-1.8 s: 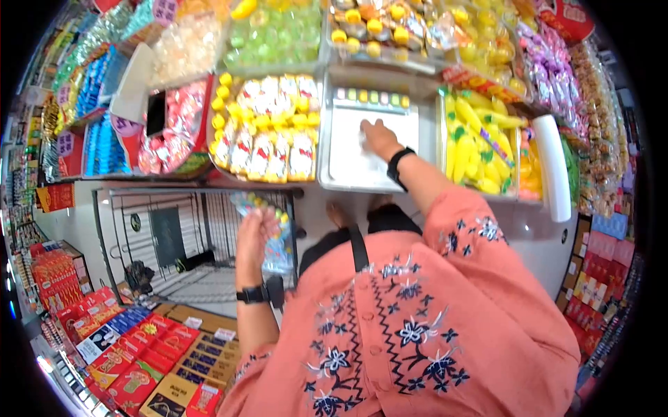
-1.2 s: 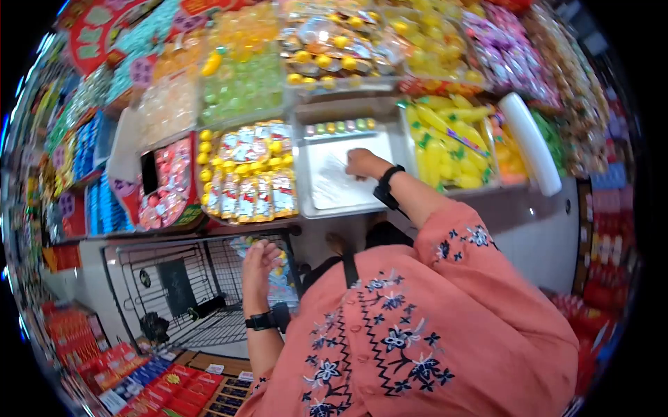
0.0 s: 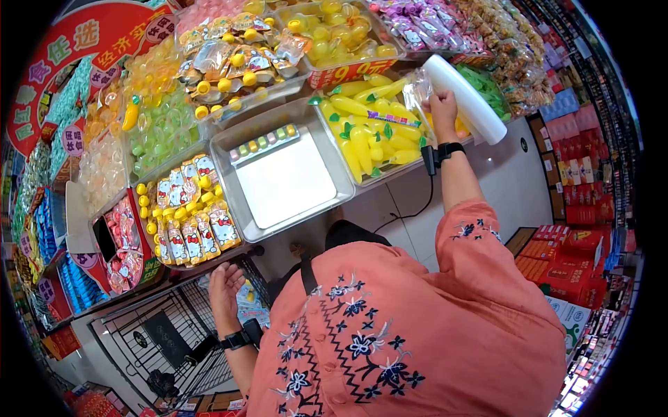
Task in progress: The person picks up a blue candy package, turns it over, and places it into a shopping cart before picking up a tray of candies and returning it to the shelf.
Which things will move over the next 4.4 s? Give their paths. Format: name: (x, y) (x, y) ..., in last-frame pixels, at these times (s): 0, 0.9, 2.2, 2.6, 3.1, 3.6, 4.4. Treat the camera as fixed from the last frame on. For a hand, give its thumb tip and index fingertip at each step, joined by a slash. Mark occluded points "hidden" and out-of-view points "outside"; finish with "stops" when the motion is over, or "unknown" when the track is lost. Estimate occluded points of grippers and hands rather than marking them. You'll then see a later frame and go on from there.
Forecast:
blue strip pack of pastel candies: (245, 289) (245, 289) (222, 282) (224, 279) (225, 278) (209, 302) (175, 306)
left hand: (218, 267)/(227, 264) (219, 275)/(228, 272) (224, 286)/(226, 289) (227, 284)/(232, 287) (228, 281)/(232, 285) (211, 305)/(214, 305) (177, 311)/(177, 303)
right hand: (431, 94)/(434, 94) (410, 111)/(409, 113) (245, 272)/(248, 271) (257, 262)/(260, 261) (266, 258)/(268, 258) (246, 271)/(248, 269) (201, 304)/(195, 291)

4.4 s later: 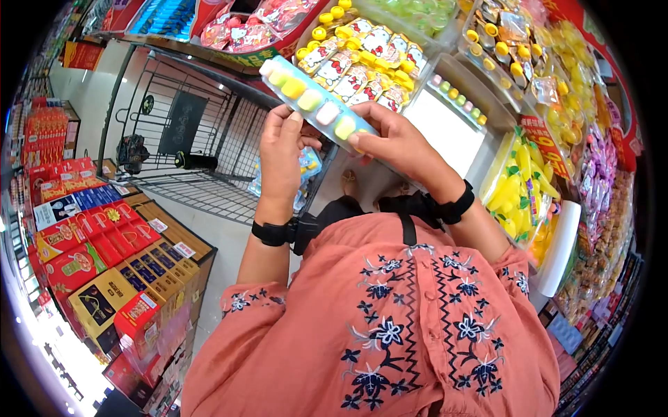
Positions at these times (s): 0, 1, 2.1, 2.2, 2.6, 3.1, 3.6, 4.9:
blue strip pack of pastel candies: (316, 105) (345, 133) (347, 121) (347, 121) (343, 115) stops
left hand: (297, 111)/(303, 106) (338, 134)/(383, 133) (343, 127)/(365, 120) (342, 124)/(362, 118) (342, 124)/(355, 114) (336, 125)/(351, 116) (335, 124)/(349, 116) (329, 124)/(348, 115)
right hand: (352, 138)/(345, 121) (406, 85)/(398, 80) (415, 95)/(411, 90) (416, 96)/(413, 93) (416, 101)/(413, 99) (409, 102)/(407, 99) (406, 103)/(404, 100) (419, 114)/(414, 109)

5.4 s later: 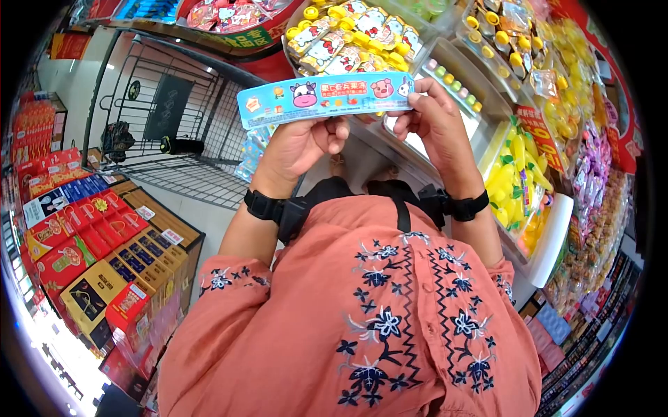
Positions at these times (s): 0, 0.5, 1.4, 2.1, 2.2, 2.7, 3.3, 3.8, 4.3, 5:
blue strip pack of pastel candies: (327, 97) (325, 93) (334, 87) (319, 70) (319, 70) (317, 74) (322, 76) stops
left hand: (323, 104)/(342, 97) (321, 98)/(341, 98) (335, 97)/(354, 91) (303, 77)/(328, 73) (303, 78)/(328, 73) (300, 84)/(328, 77) (305, 85)/(329, 83) (308, 81)/(332, 83) (313, 81)/(339, 66) (320, 82)/(337, 69)
right hand: (415, 95)/(410, 93) (414, 90)/(409, 88) (431, 85)/(427, 85) (395, 114)/(390, 112) (393, 115)/(388, 113) (392, 118)/(389, 117) (394, 122)/(393, 122) (394, 126)/(395, 125) (392, 128)/(393, 129) (382, 136)/(380, 139)

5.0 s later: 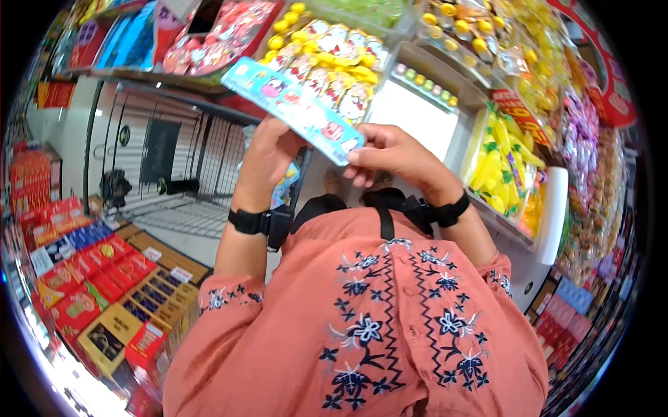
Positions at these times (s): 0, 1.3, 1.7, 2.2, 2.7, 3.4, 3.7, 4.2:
blue strip pack of pastel candies: (294, 107) (442, 99) (435, 92) (436, 86) (428, 83) stops
left hand: (286, 114)/(301, 97) (438, 101)/(442, 90) (437, 89)/(443, 84) (445, 84)/(450, 77) (426, 99)/(421, 85) (405, 95)/(400, 84) (253, 115)/(255, 113) (271, 161)/(268, 166)
right hand: (351, 153)/(351, 156) (451, 104)/(443, 100) (443, 105)/(436, 100) (442, 98)/(434, 95) (442, 95)/(431, 96) (444, 98)/(433, 101) (447, 96)/(436, 97) (369, 123)/(361, 131)

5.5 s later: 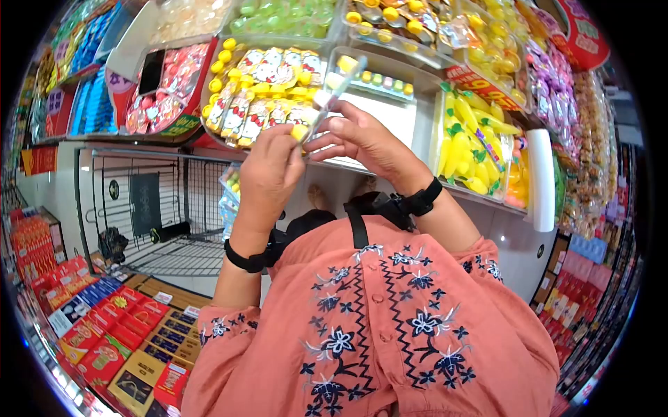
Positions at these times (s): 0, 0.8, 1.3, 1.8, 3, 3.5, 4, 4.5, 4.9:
blue strip pack of pastel candies: (329, 100) (397, 114) (388, 108) (378, 108) (369, 103) stops
blue strip pack of pastel candies: (232, 185) (232, 185) (232, 185) (232, 185) (232, 185) (232, 185) (246, 195) (245, 194) (199, 185)
left hand: (295, 150)/(295, 139) (367, 130)/(364, 105) (363, 120)/(366, 100) (367, 119)/(363, 101) (288, 139)/(281, 129) (224, 195)/(226, 196) (247, 201)/(239, 206) (245, 204)/(245, 203) (207, 200)/(207, 192)
right hand: (333, 119)/(315, 109) (411, 114)/(391, 100) (407, 114)/(398, 107) (390, 117)/(384, 113) (381, 105)/(371, 109) (330, 130)/(315, 141) (270, 192)/(272, 197) (268, 196)/(271, 200) (230, 196)/(230, 175)

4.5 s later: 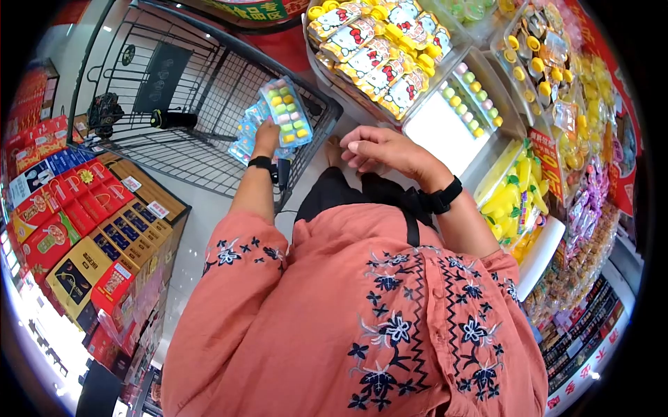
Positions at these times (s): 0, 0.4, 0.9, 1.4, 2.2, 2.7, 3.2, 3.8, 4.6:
blue strip pack of pastel candies: (282, 116) (266, 97) (361, 90) (427, 130) (466, 157) (468, 153) (492, 153) (509, 159) (513, 173)
left hand: (277, 126)/(277, 125) (273, 110)/(275, 100) (317, 89)/(341, 71) (358, 88)/(380, 83) (406, 104)/(415, 104) (429, 104)/(435, 111) (460, 113)/(465, 108) (487, 128)/(497, 132) (503, 155)/(511, 156)
right hand: (353, 145)/(345, 148) (329, 127)/(324, 99) (425, 142)/(408, 118) (490, 163)/(469, 144) (484, 177)/(474, 160) (486, 178)/(476, 164) (513, 177)/(511, 165) (534, 197)/(536, 199) (542, 213)/(544, 216)

